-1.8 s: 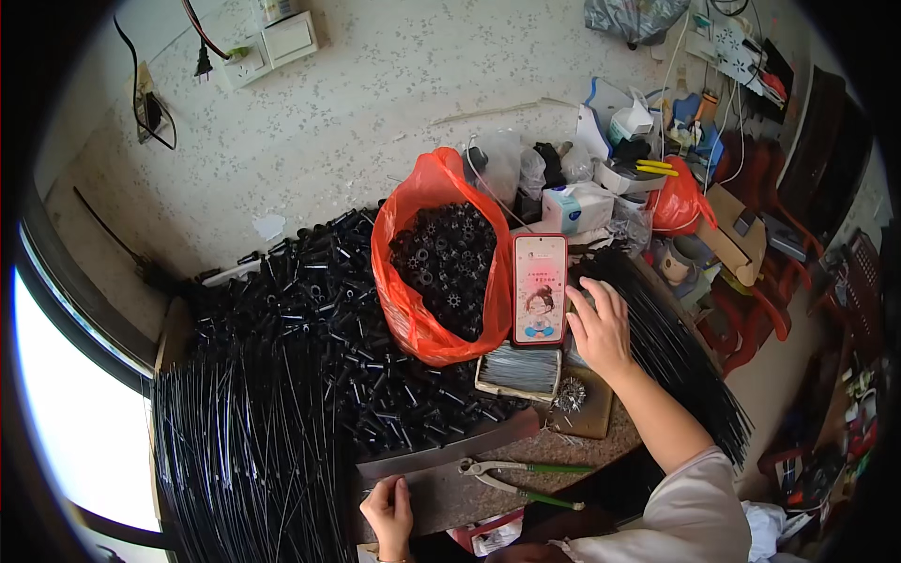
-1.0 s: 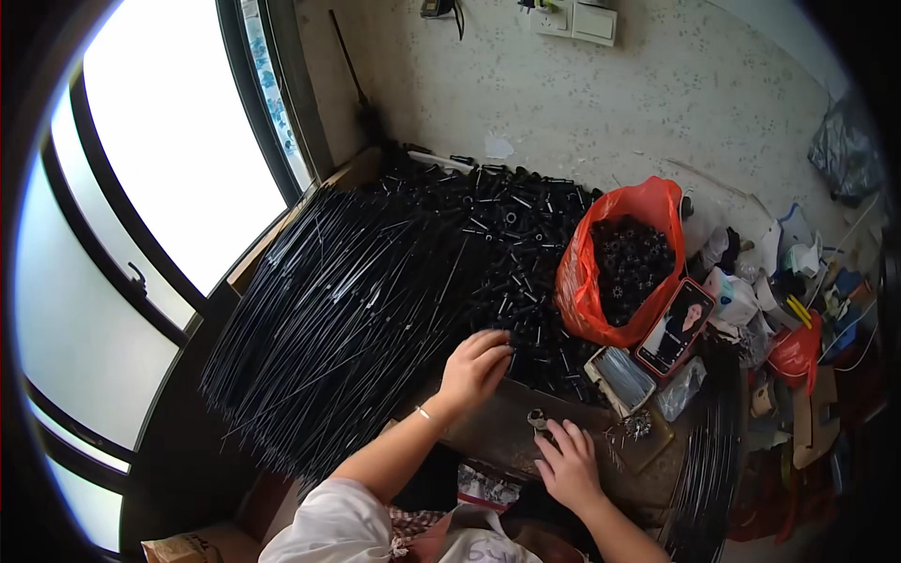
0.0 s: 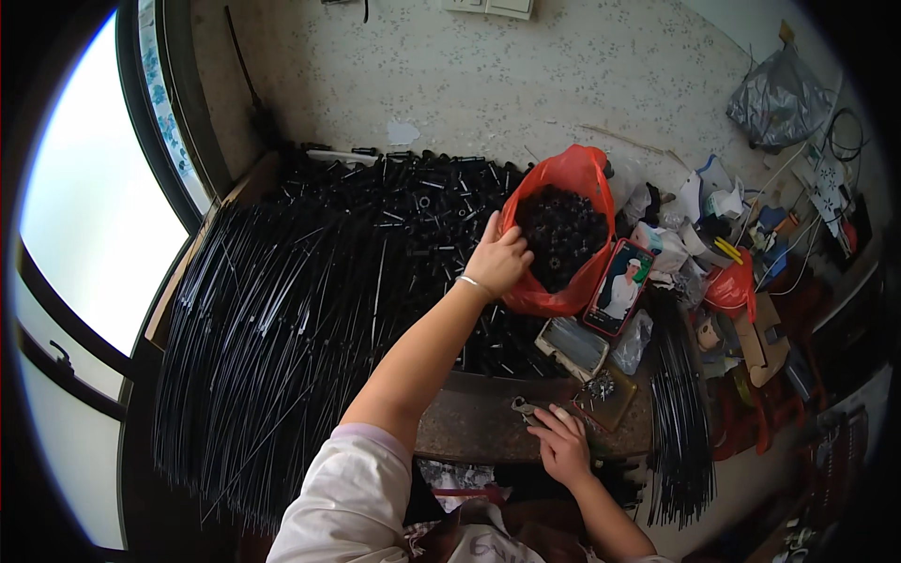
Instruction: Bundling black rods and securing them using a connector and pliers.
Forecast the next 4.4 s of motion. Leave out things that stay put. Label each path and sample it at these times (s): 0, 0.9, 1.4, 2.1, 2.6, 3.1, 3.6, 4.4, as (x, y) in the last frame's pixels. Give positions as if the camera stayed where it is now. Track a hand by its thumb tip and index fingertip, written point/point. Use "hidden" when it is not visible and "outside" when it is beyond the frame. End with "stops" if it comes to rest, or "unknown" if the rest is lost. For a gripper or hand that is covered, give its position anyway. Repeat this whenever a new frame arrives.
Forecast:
bundle of black rods: hidden hidden hidden (257, 315) (231, 249) (251, 200) (231, 227) (317, 214)
left hand: (532, 282)/(532, 275) (511, 301)/(509, 299) (327, 384)/(303, 363) (285, 352)/(270, 346) (243, 297)/(235, 305) (290, 220)/(287, 225) (255, 236)/(250, 251) (342, 231)/(350, 232)
right hand: (554, 452)/(544, 443) (537, 324)/(533, 322) (559, 428)/(554, 418) (569, 445)/(560, 439) (553, 446)/(545, 438) (514, 393)/(519, 387) (489, 372)/(495, 368) (518, 338)/(522, 332)

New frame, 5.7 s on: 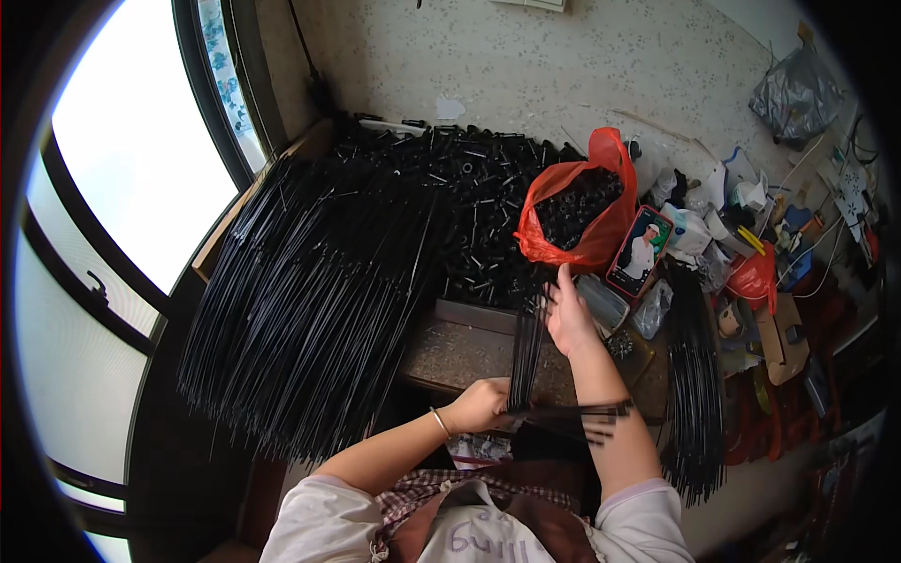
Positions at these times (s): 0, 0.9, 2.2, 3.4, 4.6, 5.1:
bundle of black rods: (524, 383) (504, 388) (511, 340) (512, 339) (498, 382) (490, 401)
thin metal wire: hidden hidden (588, 307) (568, 374) hidden hidden
left hand: (527, 428)/(536, 416) (513, 449)/(530, 444) (556, 414)/(569, 398) (564, 403)/(571, 386) (489, 444)/(517, 402) (485, 457)/(507, 408)
right hand: (580, 269)/(551, 281) (552, 338)/(537, 351) (597, 319)/(600, 317) (593, 402)/(582, 386) (605, 314)/(606, 310) (578, 330)/(578, 333)

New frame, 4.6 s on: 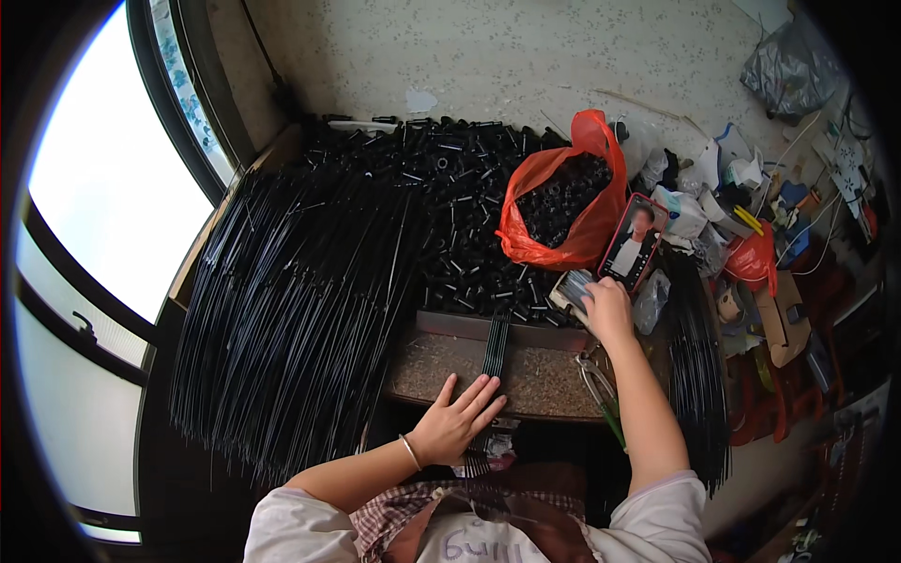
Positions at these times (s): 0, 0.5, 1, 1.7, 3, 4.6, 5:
bundle of black rods: (489, 387) (482, 407) (483, 410) (482, 415) (485, 413) (473, 409) (473, 407)
thin metal wire: hidden (564, 312) (557, 312) (547, 311) (510, 334) hidden hidden
left hand: (484, 451)/(509, 407) (482, 464)/(500, 414) (479, 458)/(504, 416) (477, 460)/(500, 419) (481, 451)/(505, 417) (468, 450)/(492, 417) (468, 443)/(490, 415)
right hand: (597, 308)/(598, 304) (569, 328)/(570, 331) (596, 325)/(596, 319) (567, 330)/(565, 326) (533, 349)/(528, 344) (540, 319)/(544, 310) (629, 333)/(637, 315)

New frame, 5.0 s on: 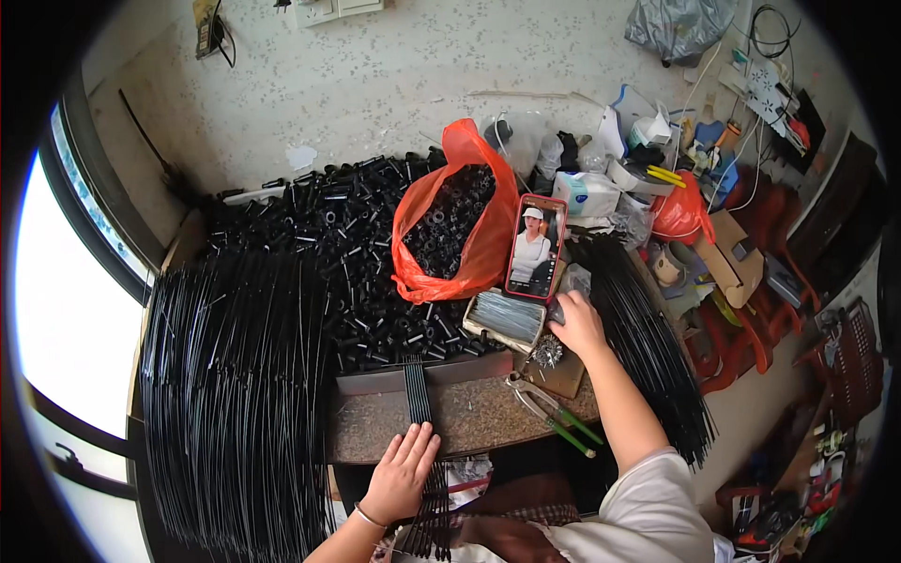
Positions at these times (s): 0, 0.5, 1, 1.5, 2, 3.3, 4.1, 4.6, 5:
bundle of black rods: (425, 450) (426, 454) (445, 458) (446, 466) hidden (441, 460) (443, 463) (444, 464) (442, 446)
thin metal wire: hidden hidden (446, 348) (442, 353) (425, 367) hidden hidden hidden hidden
thin metal wire: hidden hidden hidden hidden hidden (508, 319) (445, 373) (446, 372) (416, 370)
left hand: (432, 485)/(444, 453) (435, 488)/(449, 455) (451, 492)/(463, 454) (452, 494)/(464, 455) unknown
right hand: (564, 333)/(567, 313) (604, 295)/(605, 289) (466, 344)/(467, 334) (459, 345)/(467, 340) (444, 369)/(446, 360) (522, 333)/(522, 331) (485, 379)/(478, 377) (496, 374)/(484, 370) (465, 390)/(448, 371)

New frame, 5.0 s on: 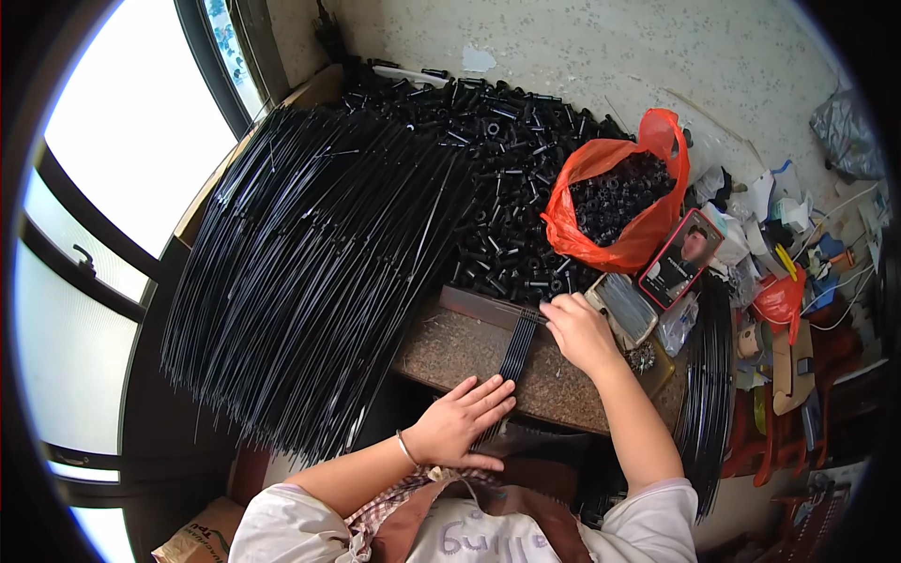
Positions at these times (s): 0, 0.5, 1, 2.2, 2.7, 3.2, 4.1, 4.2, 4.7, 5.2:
bundle of black rods: (504, 394) (523, 463) (501, 370) (529, 442) (530, 446) (530, 451) (517, 459) (518, 459) (515, 455) (511, 467)
thin metal wire: (521, 310) hidden hidden hidden hidden hidden hidden hidden hidden (558, 400)
left hand: (498, 468)/(519, 413) (519, 461)/(533, 412) (504, 329)/(515, 356) (564, 184)/(546, 162) (541, 156)/(540, 142) (525, 177)/(549, 156) (513, 266)/(511, 266) (510, 265)/(506, 265) (512, 258)/(502, 248) (512, 359)/(506, 349)
right hand: (557, 351)/(551, 325) (635, 554)/(603, 543) (536, 417)/(494, 411) (550, 421)/(538, 414) (540, 437)/(533, 428) (548, 435)/(538, 428) (560, 418)/(553, 413) (563, 420)/(555, 415) (551, 419)/(544, 413) (559, 421)/(552, 415)

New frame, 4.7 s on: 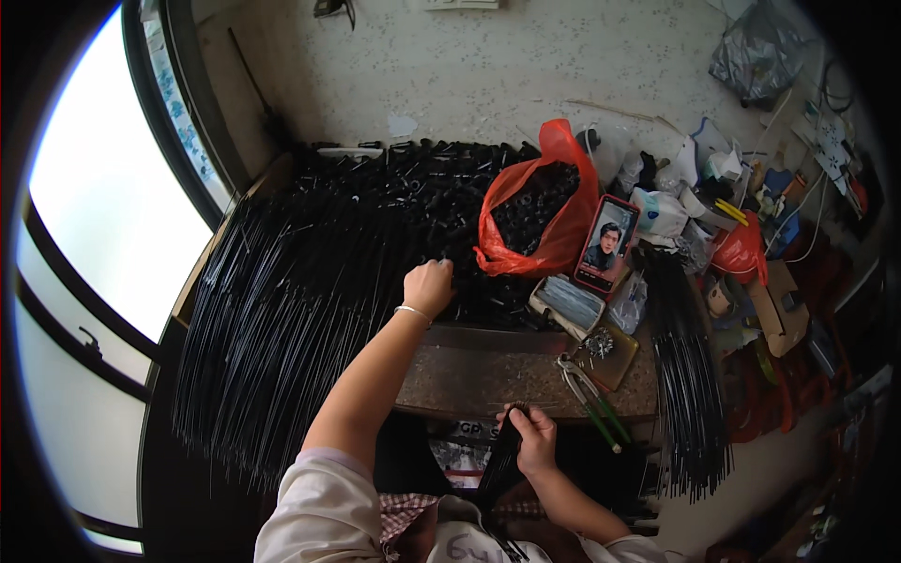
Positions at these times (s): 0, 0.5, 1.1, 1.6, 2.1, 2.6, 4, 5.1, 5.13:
bundle of black rods: (500, 464) (498, 475) (478, 502) (476, 505) (475, 502) (473, 502) (475, 508) stops
thin metal wire: hidden (525, 405) (519, 420) (513, 420) (489, 420) (483, 422) (491, 420) (485, 447) (485, 446)
black notched connector: hidden (469, 378) (476, 426) (482, 420) (475, 421) (469, 423) (477, 419) (501, 446) (501, 445)
black tubular connector: hidden hidden (429, 425) (434, 419) (432, 422) (434, 420) (479, 389) (512, 421) (513, 421)
left hand: (461, 296)/(450, 290) (479, 382)/(471, 374) (480, 445)/(487, 430) (481, 443)/(486, 426) (483, 443)/(483, 425) (472, 448)/(471, 436) (492, 423)/(482, 408) (490, 467)/(496, 455) (492, 466)/(494, 458)
right hand: (524, 424)/(517, 421) (530, 423)/(524, 420) (517, 439)/(513, 435) (501, 444)/(508, 436) (495, 442)/(497, 437) (490, 448)/(472, 446) (493, 445)/(488, 445) (519, 469)/(499, 458) (519, 469)/(498, 457)

